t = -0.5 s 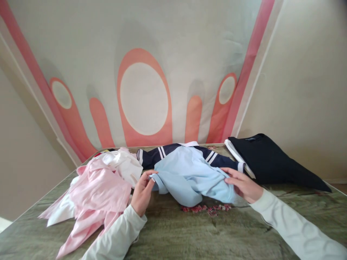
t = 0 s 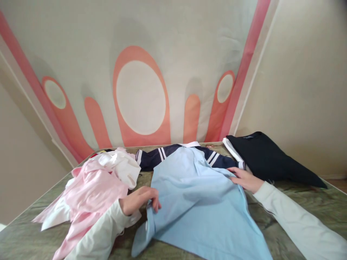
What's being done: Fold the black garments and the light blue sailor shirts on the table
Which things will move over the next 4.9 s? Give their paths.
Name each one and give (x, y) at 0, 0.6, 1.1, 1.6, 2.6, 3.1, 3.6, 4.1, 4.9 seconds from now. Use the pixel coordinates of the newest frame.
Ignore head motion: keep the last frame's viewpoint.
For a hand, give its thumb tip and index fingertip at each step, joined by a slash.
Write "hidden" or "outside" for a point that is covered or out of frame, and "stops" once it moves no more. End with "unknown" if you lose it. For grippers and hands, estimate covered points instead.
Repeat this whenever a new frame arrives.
light blue sailor shirt with navy sleeves: (195, 199) (190, 197) (188, 196) (188, 190) (183, 180) (185, 181) (185, 180) stops
pile of pink and white clothes: (97, 189) (97, 189) (83, 193) (81, 191) (78, 188) stops
left hand: (158, 193)/(156, 206) (160, 201)/(159, 196) (130, 179)/(128, 169) unknown
right hand: (230, 179)/(226, 176) (229, 178)/(231, 179) (207, 167)/(210, 159) (207, 161)/(207, 153) (208, 151)/(208, 147) (205, 154)/(205, 148) (203, 151)/(205, 149) (195, 143)/(197, 144) (193, 147)/(193, 143)

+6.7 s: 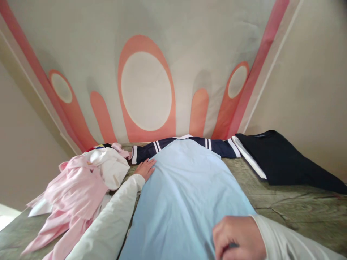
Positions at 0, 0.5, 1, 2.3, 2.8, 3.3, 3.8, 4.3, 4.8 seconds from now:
light blue sailor shirt with navy sleeves: (187, 194) (188, 190) (189, 188) (184, 180) (186, 179) (185, 178) (186, 178) (182, 177) (182, 180)
left hand: (154, 168)/(156, 162) (144, 176)/(154, 167) (175, 188)/(178, 175) (219, 184)/(217, 170) (184, 161)/(179, 154) (170, 155)/(165, 150) (168, 153)/(163, 149) (220, 178)/(216, 166) (228, 185)/(226, 172)
right hand: (222, 253)/outside (220, 187)/(214, 181) (229, 157)/(226, 158) (210, 148)/(213, 144) (210, 145)/(215, 142) (209, 147)/(211, 142) (214, 152)/(215, 148) (231, 160)/(223, 153) (228, 161)/(220, 154)

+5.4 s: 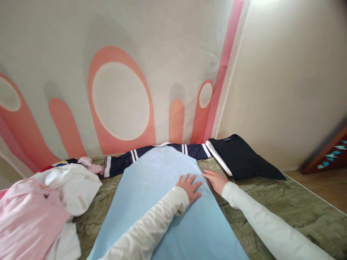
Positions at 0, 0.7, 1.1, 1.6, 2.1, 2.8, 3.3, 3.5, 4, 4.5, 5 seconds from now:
light blue sailor shirt with navy sleeves: (164, 196) (163, 199) (163, 198) (163, 199) (162, 199) (164, 197) (164, 199) (162, 201) (163, 200) (166, 203) (166, 207)
left hand: (204, 195)/(203, 183) (205, 190)/(206, 180) (206, 189)/(205, 178) (207, 192)/(208, 181) (239, 258)/(238, 232) (189, 195)/(187, 181) (190, 197)/(187, 182) (190, 198)/(187, 183) (146, 174)/(142, 168) (136, 175)/(132, 168) (137, 174)/(133, 168)
right hand: (211, 179)/(202, 174) (216, 217)/(211, 214) outside/(233, 256) (222, 217)/(219, 213) (202, 177)/(198, 171) (193, 156)/(198, 153) (187, 154)/(188, 150) (179, 163)/(179, 158) unknown

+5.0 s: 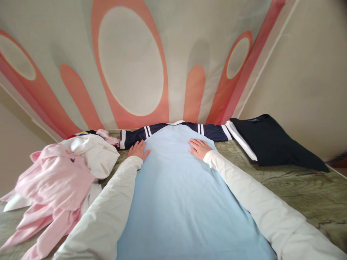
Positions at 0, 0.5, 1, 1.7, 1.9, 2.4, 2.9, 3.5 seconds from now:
light blue sailor shirt with navy sleeves: (178, 181) (179, 180) (178, 177) (178, 175) stops
left hand: (150, 149)/(146, 142) (150, 149)/(146, 143) (183, 151)/(183, 144) (188, 150)/(185, 142) stops

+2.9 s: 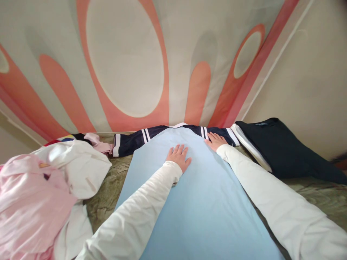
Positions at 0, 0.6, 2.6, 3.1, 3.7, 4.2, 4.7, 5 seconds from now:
right hand: (206, 140)/(208, 134) (208, 150)/(208, 141) (216, 165)/(216, 153) unknown

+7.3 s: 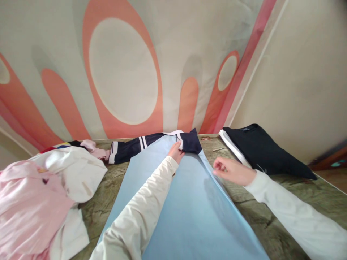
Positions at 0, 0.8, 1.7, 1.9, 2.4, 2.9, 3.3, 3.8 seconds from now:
light blue sailor shirt with navy sleeves: (173, 188) (171, 189) (168, 189) (169, 188) (166, 189) (168, 188) stops
left hand: (182, 142)/(181, 140) (183, 141)/(182, 135) (188, 153)/(190, 147) (198, 157)/(194, 148) (197, 157)/(193, 148) (185, 149)/(180, 143) stops
right hand: (215, 173)/(215, 170) (228, 238)/(243, 250) (213, 250)/(214, 252) (206, 207)/(210, 212) (196, 137)/(197, 137) (191, 137)/(192, 138) (195, 136)/(195, 136) (193, 137)/(190, 132)

